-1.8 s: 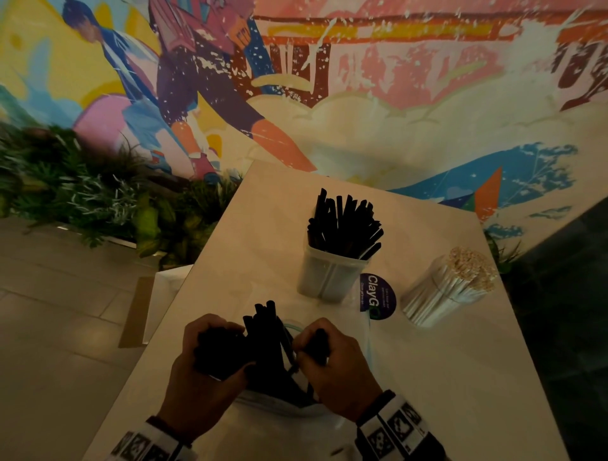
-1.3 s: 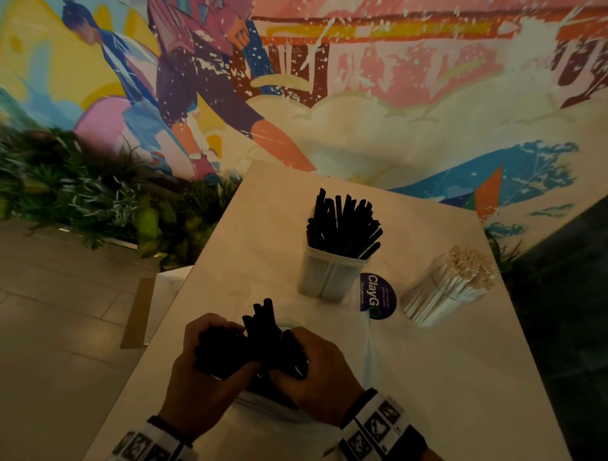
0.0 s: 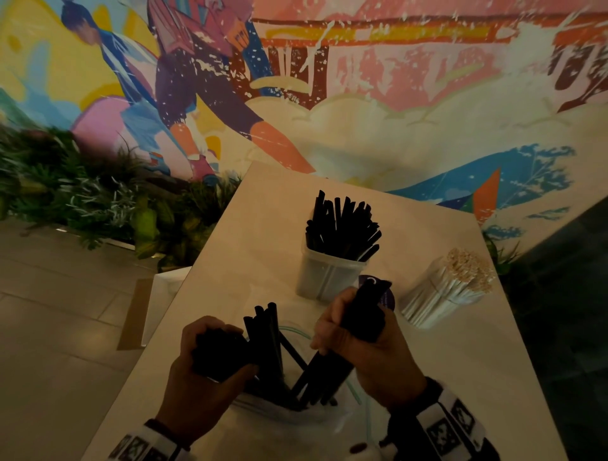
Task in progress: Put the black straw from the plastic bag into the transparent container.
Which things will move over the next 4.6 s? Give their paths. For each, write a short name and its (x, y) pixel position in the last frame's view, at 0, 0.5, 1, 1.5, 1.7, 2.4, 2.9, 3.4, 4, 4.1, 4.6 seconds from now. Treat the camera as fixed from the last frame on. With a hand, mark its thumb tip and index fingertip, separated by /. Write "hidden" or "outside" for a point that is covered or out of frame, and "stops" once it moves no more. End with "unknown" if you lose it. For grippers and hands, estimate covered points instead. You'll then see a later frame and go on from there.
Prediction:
bunch of black straws: (348, 337) (484, 161) (376, 215) hidden hidden hidden hidden hidden hidden hidden hidden
bunch of black straws: (266, 347) (266, 347) (266, 347) (266, 347) (266, 347) (266, 347) (275, 340) (293, 336) (320, 347) (320, 348) (365, 319)
right hand: (314, 332)/(334, 333) (444, 128)/(466, 135) (354, 199)/(363, 218) (355, 202)/(364, 188) (342, 225)/(356, 207) (291, 309)/(298, 263) (258, 370)/(263, 320) (267, 328)/(277, 323) (295, 341)/(307, 342) (295, 343)/(305, 345) (334, 313)/(353, 308)

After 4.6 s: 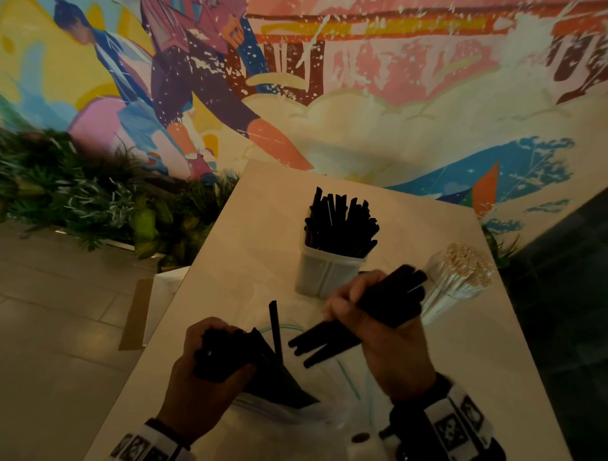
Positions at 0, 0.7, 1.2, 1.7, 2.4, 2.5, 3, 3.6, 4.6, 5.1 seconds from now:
bunch of black straws: (361, 316) (389, 200) (397, 194) (365, 210) hidden hidden hidden hidden hidden hidden
bunch of black straws: hidden hidden hidden hidden hidden hidden hidden (273, 360) (320, 349) (316, 355)
right hand: (331, 310)/(350, 305) (366, 181)/(381, 180) (371, 181)/(386, 179) (337, 200)/(346, 214) (319, 212)/(345, 185) (322, 199)/(354, 164) (311, 231)/(312, 224) (266, 387)/(261, 328) (298, 340)/(299, 338) (294, 365)/(291, 363)

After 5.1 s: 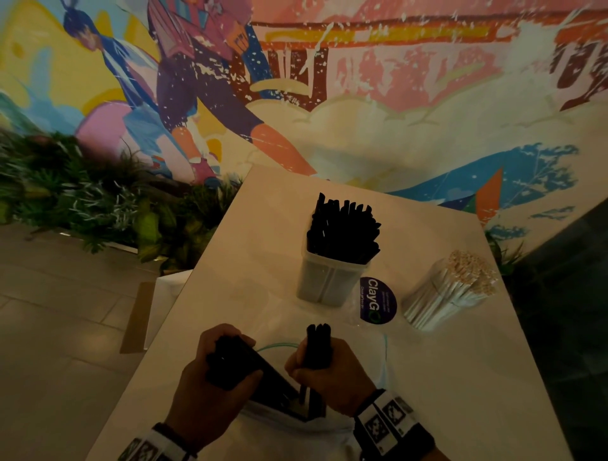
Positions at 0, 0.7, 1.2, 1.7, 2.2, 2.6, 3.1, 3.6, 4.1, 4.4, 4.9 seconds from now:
bunch of black straws: (317, 363) (447, 185) (383, 213) (373, 210) hidden hidden hidden hidden hidden hidden hidden
bunch of black straws: hidden hidden hidden hidden hidden hidden (278, 360) (318, 356) (317, 366) (325, 353) (413, 213)
bunch of black straws: (239, 367) (240, 367) (236, 369) (237, 369) (238, 369) (237, 368) (240, 369) (249, 374) stops
left hand: (258, 379)/(242, 341) (257, 379)/(240, 340) (253, 382)/(234, 342) (254, 380)/(236, 342) (258, 384)/(237, 341) (255, 385)/(235, 336) (271, 381)/(248, 320) (267, 380)/(258, 341) (263, 379)/(256, 343) stops
right hand: (295, 373)/(292, 370) (406, 173)/(434, 168) (353, 207)/(358, 216) (358, 189)/(401, 157) (330, 215)/(342, 201) (306, 253)/(312, 238) (253, 381)/(254, 332) (299, 342)/(297, 344) (298, 368)/(295, 368) (302, 356)/(306, 361) (373, 208)/(388, 204)

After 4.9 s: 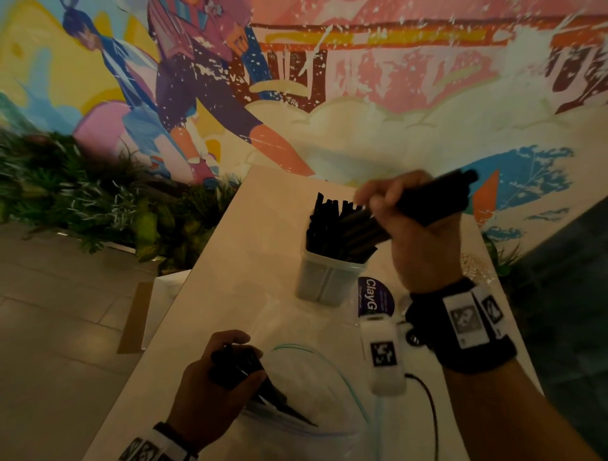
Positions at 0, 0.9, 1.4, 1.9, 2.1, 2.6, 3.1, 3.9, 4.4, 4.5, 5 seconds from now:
bunch of black straws: (410, 211) (361, 209) (353, 206) hidden hidden hidden hidden hidden hidden hidden hidden
bunch of black straws: (247, 373) (247, 370) (245, 372) (245, 373) (245, 372) (245, 374) (263, 379) (314, 350) (327, 365) (325, 365) (335, 351)
left hand: (259, 378)/(252, 342) (259, 376)/(252, 341) (257, 377)/(248, 343) (256, 379)/(247, 344) (256, 378)/(249, 345) (256, 378)/(247, 343) (287, 384)/(271, 333) (285, 425)/(271, 332) (268, 392)/(268, 337) (261, 382)/(267, 337) (258, 350)/(261, 340)
right hand: (371, 207)/(386, 202) (335, 212)/(345, 212) (323, 214)/(355, 195) (322, 203)/(325, 192) (318, 213)/(323, 203) (305, 226)/(312, 216) (266, 423)/(265, 349) (287, 350)/(292, 337) (296, 369)/(301, 366) (297, 378)/(300, 377) (300, 367)/(305, 364)

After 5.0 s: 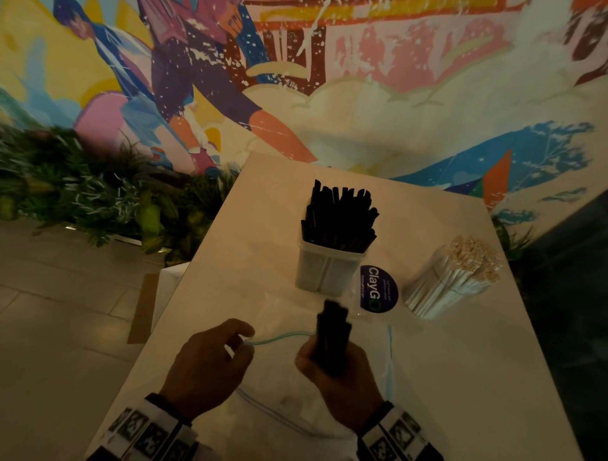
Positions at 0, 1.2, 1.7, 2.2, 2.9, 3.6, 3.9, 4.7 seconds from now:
clear plastic zip bag: (295, 380) (309, 370) (315, 360) (305, 377) (321, 353) (308, 376) (330, 367) (328, 376)
bunch of black straws: (332, 344) (427, 324) (458, 340) (452, 334) (460, 365) (424, 404) (478, 399) (564, 283)
left hand: (253, 344)/(256, 334) (249, 293)/(253, 299) (240, 277)/(252, 289) (225, 289)/(233, 298) (233, 336)/(241, 351) (230, 352)/(239, 368) (236, 351)/(243, 369) (299, 281)/(280, 225)
right hand: (296, 361)/(301, 358) (391, 319)/(413, 343) (417, 337)/(418, 340) (403, 336)/(401, 337) (429, 345)/(424, 354) (388, 439)/(394, 434) (429, 446)/(448, 428) (474, 297)/(490, 308)

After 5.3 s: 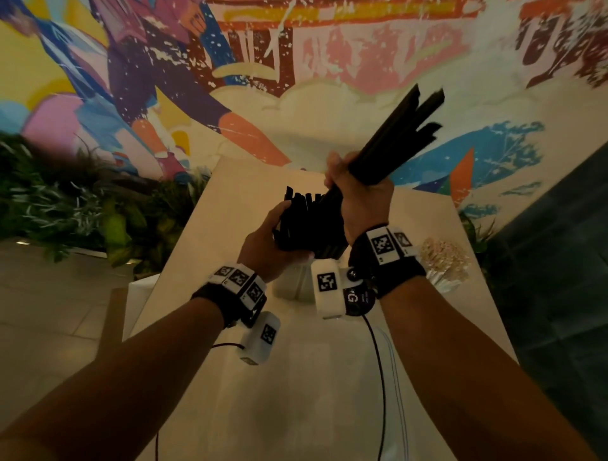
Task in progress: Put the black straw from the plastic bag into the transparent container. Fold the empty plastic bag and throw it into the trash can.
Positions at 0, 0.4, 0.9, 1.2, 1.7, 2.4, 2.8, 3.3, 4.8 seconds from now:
clear plastic zip bag: (306, 390) (306, 390) (306, 390) (306, 390) (306, 390) (306, 390) (306, 390) (306, 390) (328, 419)
bunch of black straws: (375, 160) (376, 156) (331, 192) (340, 182) (337, 192) hidden hidden hidden hidden
left hand: (311, 252)/(289, 202) (309, 251)/(284, 204) (311, 257)/(282, 203) (311, 255)/(280, 205) (312, 254)/(280, 206) (313, 254)/(283, 206) (316, 248)/(275, 186) (333, 254)/(313, 190) (256, 354)/(261, 348)
right hand: (329, 157)/(340, 163) (324, 167)/(336, 171) (295, 201)/(321, 200) (303, 183)/(345, 157) (321, 161)/(367, 132) (277, 211)/(307, 182) (305, 189)/(326, 166) (304, 203)/(313, 187) (390, 364)/(388, 361)

